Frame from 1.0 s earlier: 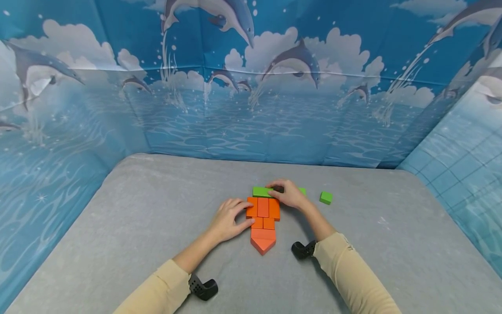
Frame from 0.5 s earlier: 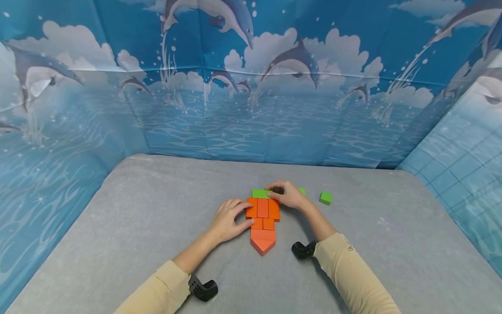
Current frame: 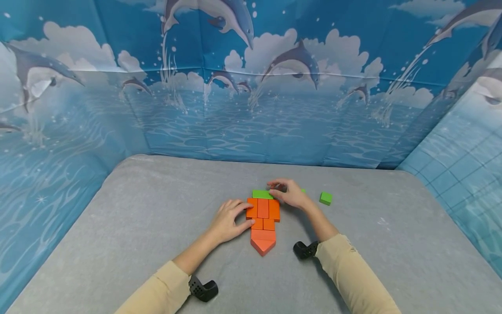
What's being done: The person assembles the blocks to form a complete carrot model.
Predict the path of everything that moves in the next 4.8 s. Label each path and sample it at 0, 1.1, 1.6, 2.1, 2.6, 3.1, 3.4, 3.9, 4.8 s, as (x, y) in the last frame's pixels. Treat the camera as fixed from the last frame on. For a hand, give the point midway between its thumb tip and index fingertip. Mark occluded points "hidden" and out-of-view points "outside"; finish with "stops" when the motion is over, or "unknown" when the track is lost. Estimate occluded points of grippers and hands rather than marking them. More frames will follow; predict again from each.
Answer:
small green cube block: (302, 192) (301, 193) (287, 185) (277, 188) stops
right hand: (277, 188) (309, 194) (296, 186) (285, 188) (283, 189) (284, 189) (296, 184) (330, 194) (332, 195)

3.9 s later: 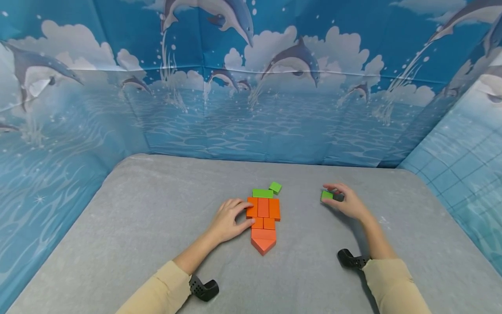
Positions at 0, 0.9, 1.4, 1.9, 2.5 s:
small green cube block: (326, 196) (325, 195) (290, 182) (263, 182) hidden
right hand: (330, 193) (333, 194) (298, 182) (271, 181) unknown

